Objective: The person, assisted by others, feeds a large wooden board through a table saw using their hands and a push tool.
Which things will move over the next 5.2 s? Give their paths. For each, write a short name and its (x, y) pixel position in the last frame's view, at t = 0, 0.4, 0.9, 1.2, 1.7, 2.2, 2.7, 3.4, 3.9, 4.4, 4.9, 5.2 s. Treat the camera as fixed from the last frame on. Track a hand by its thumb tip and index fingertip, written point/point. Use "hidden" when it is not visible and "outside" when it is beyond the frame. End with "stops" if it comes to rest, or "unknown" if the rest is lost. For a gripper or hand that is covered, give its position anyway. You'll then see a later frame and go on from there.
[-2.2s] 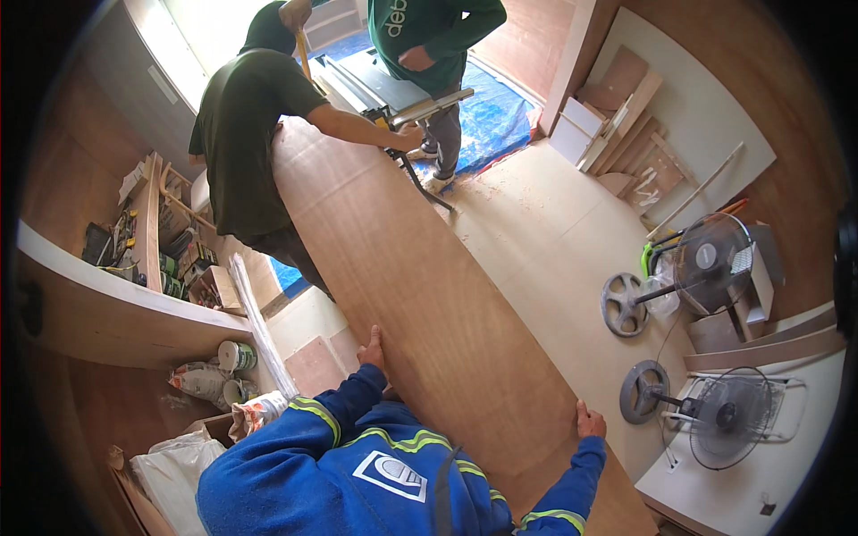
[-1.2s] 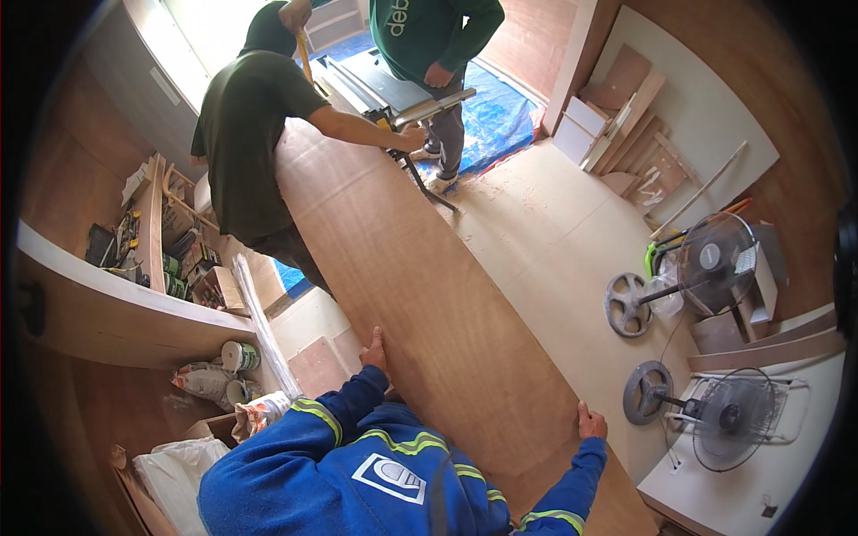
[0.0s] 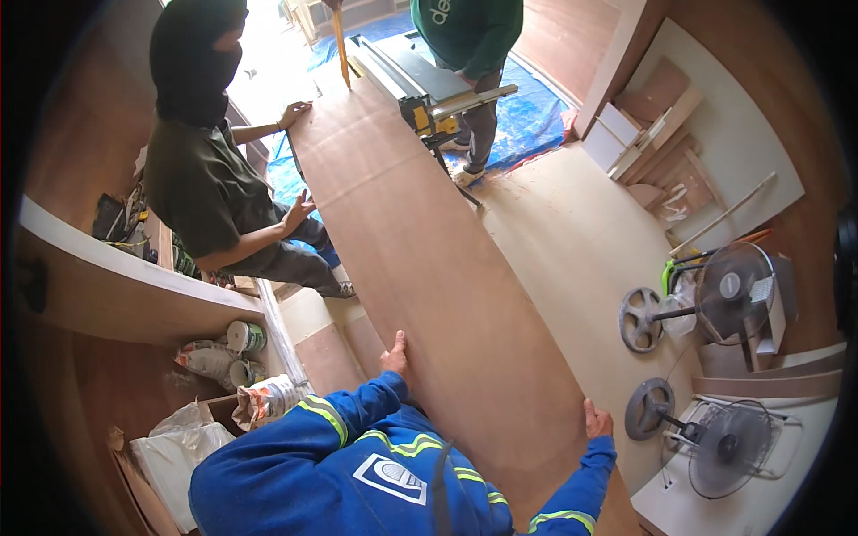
large plywood board: (442, 288) (439, 280) (427, 277) (412, 248) (415, 237) (428, 270) (400, 218) (391, 204) (401, 224) (386, 203) (378, 169) (396, 197)
left hand: (397, 332)/(397, 346) (402, 337)/(400, 357) (385, 333)/(377, 328) (354, 158)/(339, 144) (358, 151)/(342, 140) unknown
right hand: (587, 400)/(590, 421) (576, 383)/(584, 399) (580, 398)/(585, 418) (591, 400)/(596, 420) (590, 404)/(594, 423) (590, 404)/(593, 425) (586, 396)/(586, 416) (575, 369)/(578, 393) (554, 337)/(561, 364) (532, 300)/(539, 328) (521, 280)/(531, 310) (519, 275)/(530, 307)

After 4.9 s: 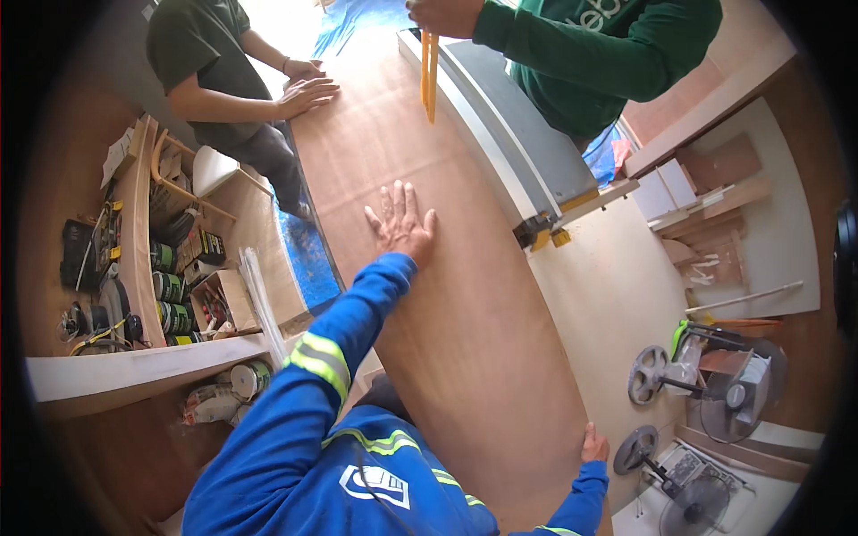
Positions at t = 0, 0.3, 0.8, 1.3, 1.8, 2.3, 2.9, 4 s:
large plywood board: (453, 281) (453, 283) (442, 272) (426, 245) (419, 222) (427, 236) (419, 220) (416, 202)
right hand: (589, 424)/(587, 442) (590, 423)/(588, 443) (584, 402)/(582, 423) (569, 367)/(570, 392) (556, 325)/(560, 354) (540, 334)/(552, 353) (528, 297)/(549, 314) (557, 351)/(566, 373)

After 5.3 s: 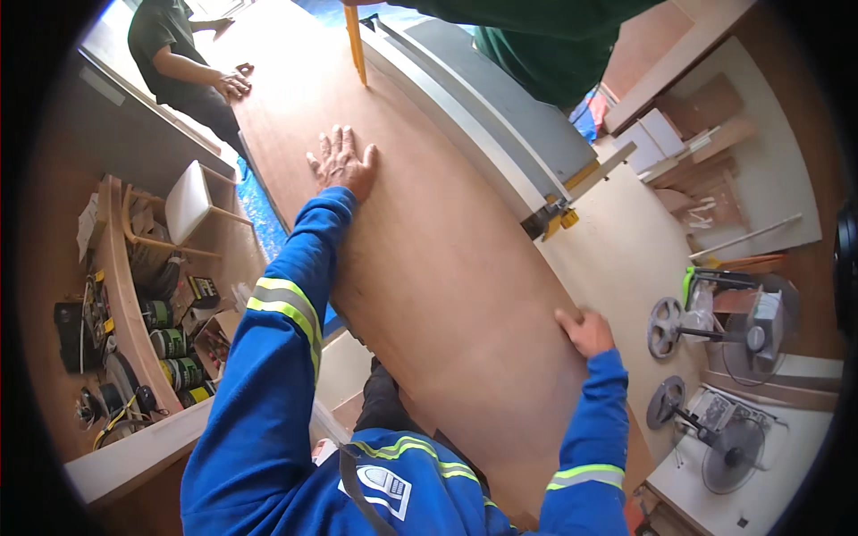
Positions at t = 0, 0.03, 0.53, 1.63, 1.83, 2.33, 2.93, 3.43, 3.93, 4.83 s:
large plywood board: (378, 188) (381, 185) (378, 189) (368, 160) (368, 155) (363, 171) (359, 148) (367, 154) (365, 150) (347, 124)
left hand: (370, 146)/(344, 127) (372, 145)/(346, 125) (441, 240)/(407, 209) unknown
right hand: (556, 308)/(573, 321) (566, 322)/(582, 337) (578, 335)/(598, 359) (559, 314)/(576, 320) (577, 329)/(594, 350) (574, 324)/(589, 345) (543, 267)/(561, 282) (574, 343)/(591, 351) (585, 352)/(608, 374) (540, 280)/(570, 286)

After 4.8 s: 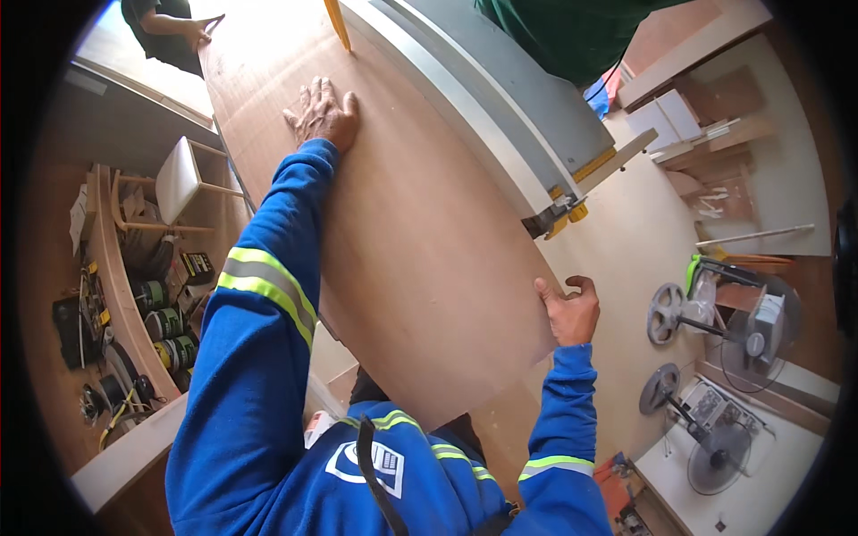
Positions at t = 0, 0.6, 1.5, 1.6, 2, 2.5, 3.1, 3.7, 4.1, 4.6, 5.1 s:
large plywood board: (324, 105) (320, 120) (305, 109) (310, 110) (290, 92) (283, 77) (288, 59) (284, 48) (282, 43) (278, 34) (267, 29)
left hand: (347, 95)/(321, 81) (391, 237)/(355, 204) (355, 190)/(322, 161) (355, 190)/(322, 160) (345, 173)/(314, 146) (316, 130)/(291, 109) (301, 110)/(278, 92) unknown
right hand: (539, 281)/(571, 286) (533, 266)/(567, 271) (510, 267)/(546, 255) (465, 313)/(480, 293) (417, 291)/(407, 246) (374, 241)/(370, 190) (347, 200)/(347, 156) (326, 161)/(326, 130) (316, 153)/(318, 130) (301, 135)/(308, 113) (292, 123)/(301, 97)

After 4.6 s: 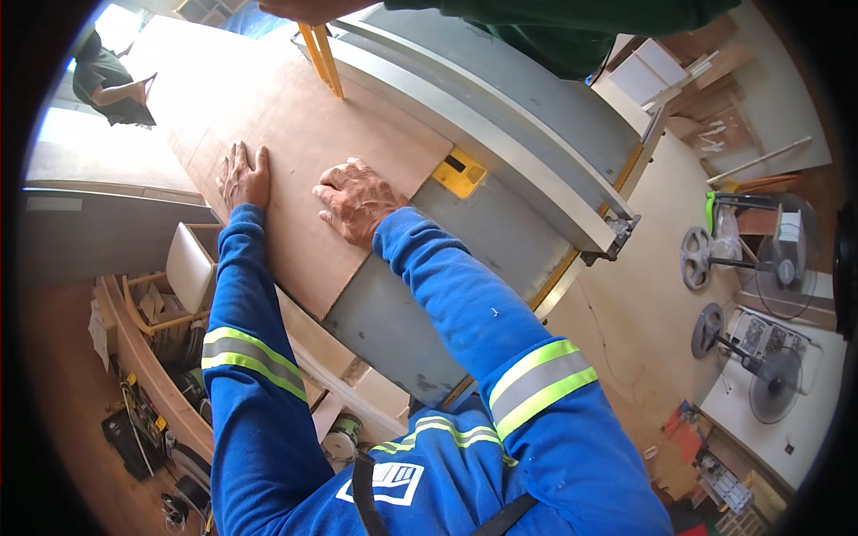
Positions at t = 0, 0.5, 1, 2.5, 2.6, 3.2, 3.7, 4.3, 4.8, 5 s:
large plywood board: (248, 107) (233, 104) (224, 97) (193, 108) (170, 129) (223, 265) (500, 503) (545, 459) (574, 441) (602, 433)
left hand: (263, 150)/(238, 143) (252, 139)/(229, 135) (243, 130)/(221, 127) (207, 165)/(213, 161) (199, 178)/(206, 174) (284, 385)/(279, 368) (484, 517)/(493, 501) (438, 475)/(462, 453) (517, 475)/(527, 449) (556, 486)/(565, 461)
right hand: (321, 217)/(318, 189) (304, 205)/(302, 172) (288, 189)/(289, 157) (270, 157)/(304, 148) (269, 164)/(300, 159) (422, 400)/(414, 382) (605, 504)/(606, 491) (666, 483)/(670, 469) (698, 456)/(694, 451) (706, 449)/(702, 445)

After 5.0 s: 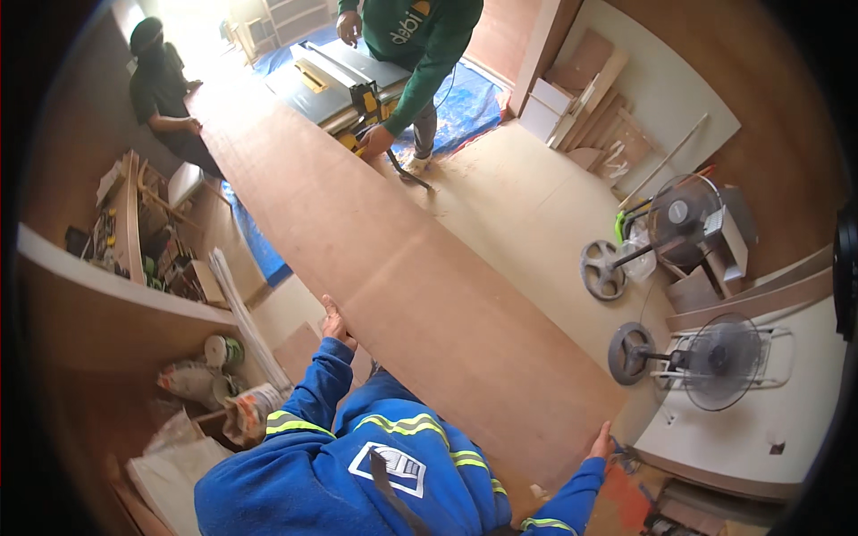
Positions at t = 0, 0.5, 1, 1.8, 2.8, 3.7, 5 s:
large plywood board: (375, 268) (381, 303) (384, 283) (439, 294) (494, 428) (459, 283) (445, 298)
left hand: (317, 300)/(344, 305) (431, 393)/(436, 391) (500, 453)/(497, 442) (395, 349)/(413, 345) (431, 321)/(443, 322) (447, 362)/(452, 374) (432, 363)/(424, 374)
right hand: (605, 417)/(604, 424) (631, 431)/(634, 440) (511, 335)/(515, 336) (580, 372)/(587, 370) (578, 495)/(582, 482) (630, 363)/(637, 365) (590, 371)/(600, 380)

